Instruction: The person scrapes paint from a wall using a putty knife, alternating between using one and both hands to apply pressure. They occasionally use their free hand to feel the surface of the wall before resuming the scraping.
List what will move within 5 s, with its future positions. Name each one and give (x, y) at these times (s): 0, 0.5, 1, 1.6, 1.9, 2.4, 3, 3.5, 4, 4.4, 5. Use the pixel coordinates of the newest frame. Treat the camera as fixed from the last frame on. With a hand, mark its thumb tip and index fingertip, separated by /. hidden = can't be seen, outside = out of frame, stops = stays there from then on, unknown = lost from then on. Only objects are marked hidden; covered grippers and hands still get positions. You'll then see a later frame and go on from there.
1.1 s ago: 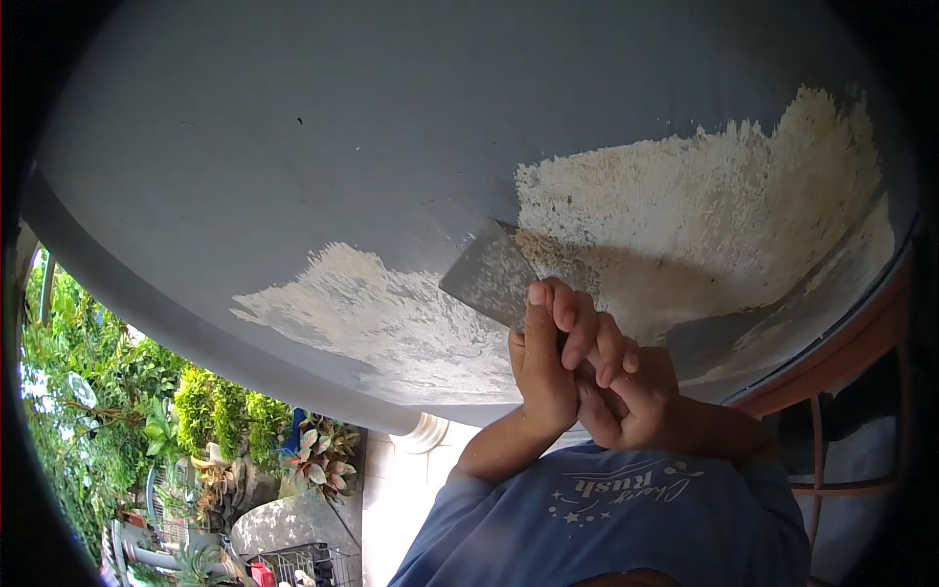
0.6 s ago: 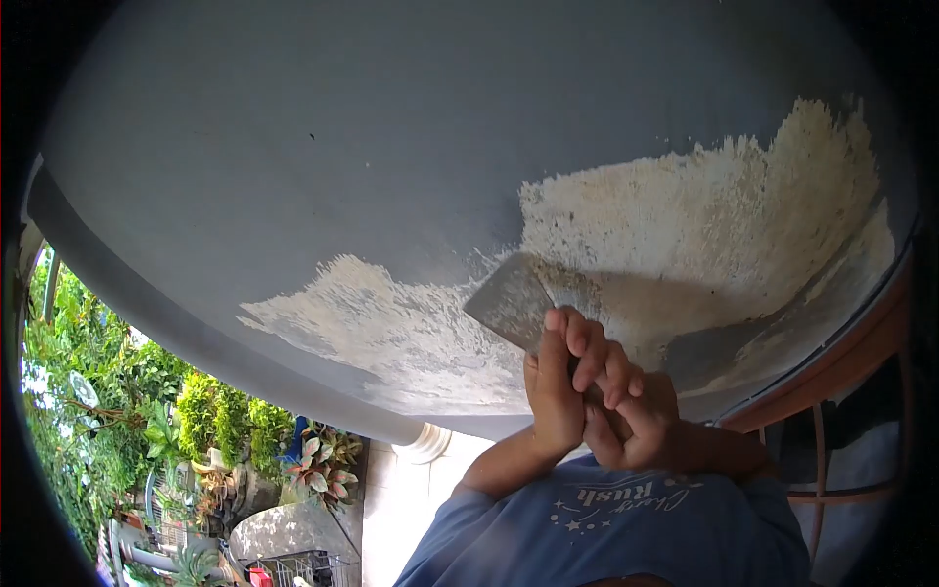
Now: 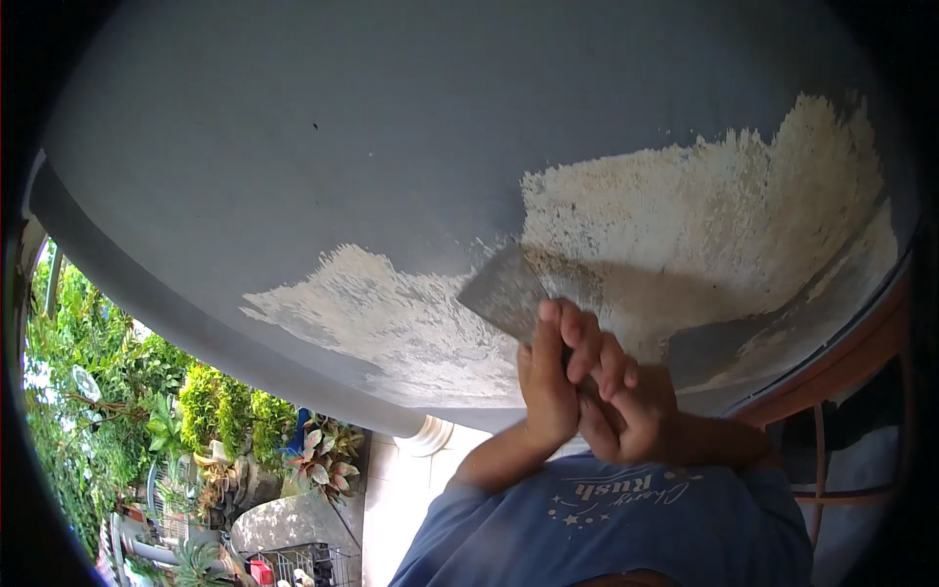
metal putty knife: (509, 295) (508, 292) (505, 299) (502, 303) (499, 301) (507, 318) (495, 311) (480, 293) (497, 317) (491, 311) (500, 321)
left hand: (538, 300)/(570, 335) (537, 294)/(573, 327) (532, 300)/(565, 329) (526, 305)/(558, 336) (523, 301)/(557, 331) (531, 317)/(561, 345) (517, 311)/(550, 339) (508, 295)/(544, 324) (523, 317)/(554, 345) (520, 311)/(552, 340) (523, 321)/(554, 347)
right hand: (575, 402)/(583, 380) (579, 399)/(587, 377) (575, 404)/(584, 382) (567, 412)/(577, 389) (569, 407)/(581, 385) (573, 413)/(581, 395) (562, 413)/(567, 391) (556, 402)/(565, 379) (561, 414)/(571, 396) stops

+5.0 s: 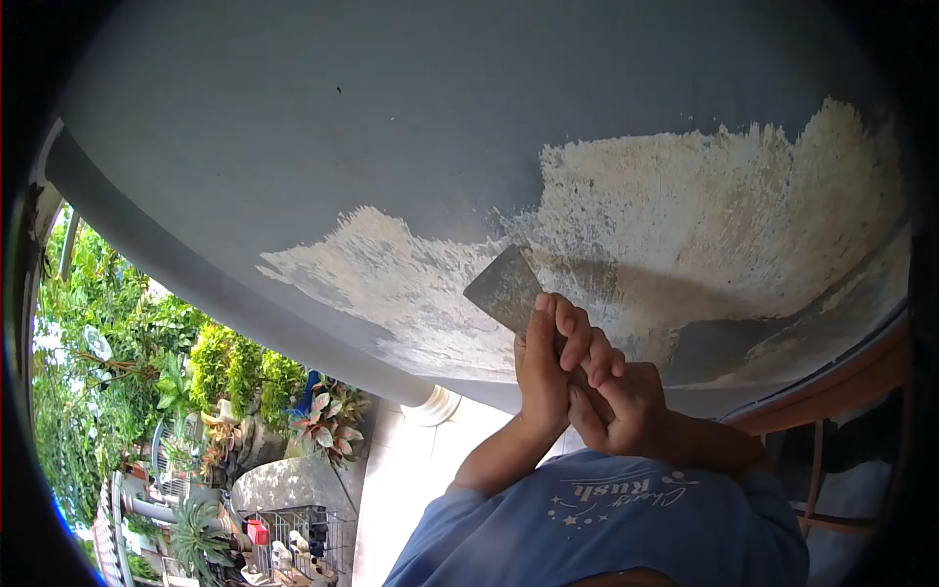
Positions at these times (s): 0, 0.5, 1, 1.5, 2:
right hand: (568, 391)/(577, 372) (560, 393)/(570, 374) (563, 394)/(572, 376) (572, 388)/(571, 351) (564, 396)/(572, 376)

